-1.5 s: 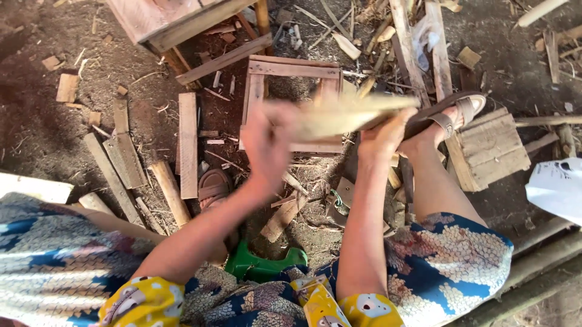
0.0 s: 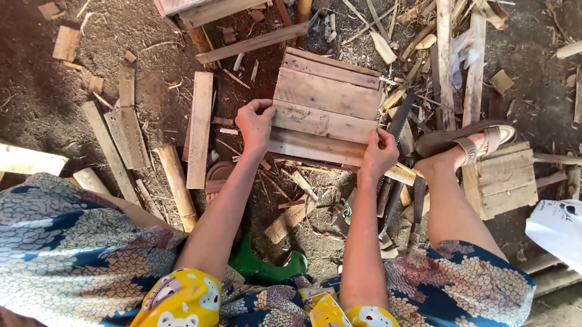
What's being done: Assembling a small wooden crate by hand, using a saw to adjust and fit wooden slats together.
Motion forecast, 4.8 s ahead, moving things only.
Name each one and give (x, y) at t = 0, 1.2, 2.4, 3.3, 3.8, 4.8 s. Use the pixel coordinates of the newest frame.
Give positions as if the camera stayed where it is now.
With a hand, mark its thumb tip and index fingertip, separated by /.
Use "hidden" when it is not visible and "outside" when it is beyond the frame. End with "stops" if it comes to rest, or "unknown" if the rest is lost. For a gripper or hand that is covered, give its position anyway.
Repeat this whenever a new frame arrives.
pale wooden slat: (316, 148) (317, 147) (328, 129) (316, 142) (318, 142) (321, 146)
left hand: (272, 109)/(271, 101) (268, 119)/(264, 111) (267, 129)/(265, 113) (260, 140)/(260, 133) (261, 137)/(261, 130) (273, 115)/(271, 106)
right hand: (372, 130)/(378, 129) (373, 137)/(374, 140) (378, 151)/(400, 143) (362, 158)/(373, 145) (364, 158)/(374, 147) (372, 138)/(381, 127)

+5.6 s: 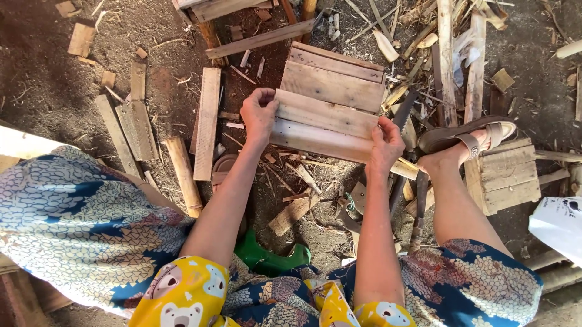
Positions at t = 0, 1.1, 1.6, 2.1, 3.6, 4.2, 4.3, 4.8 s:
left hand: (277, 102)/(275, 92) (281, 83)/(283, 71) (283, 71)/(285, 66) (284, 77)/(283, 65) (270, 94)/(276, 82) (269, 90)/(279, 80) stops
right hand: (375, 125)/(382, 116) (389, 106)/(394, 102) (403, 106)/(402, 99) (391, 108)/(403, 95) (396, 124)/(386, 111) (403, 118)/(385, 105) (403, 121)/(385, 106) (385, 122)/(383, 108)

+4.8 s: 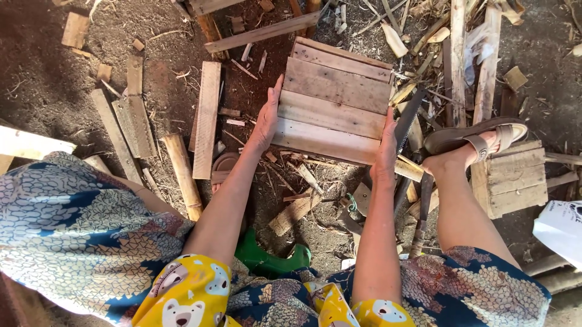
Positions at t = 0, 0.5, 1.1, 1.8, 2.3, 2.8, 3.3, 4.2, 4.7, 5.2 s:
left hand: (273, 84)/(284, 72) (277, 87)/(284, 72) (252, 90)/(273, 80) (282, 127)/(277, 113) (285, 127)/(278, 112) (283, 124)/(276, 110) (277, 121)/(274, 103) (278, 120)/(277, 103) (270, 104)/(276, 89) (274, 102)/(278, 85)
right hand: (393, 122)/(391, 106) (390, 123)/(392, 107) (426, 138)/(412, 124) (379, 147)/(390, 139) (378, 151)/(390, 143) (375, 149)/(387, 142) (372, 151)/(383, 141) (376, 146)/(383, 138) (386, 134)/(388, 122) (398, 131)/(389, 115)

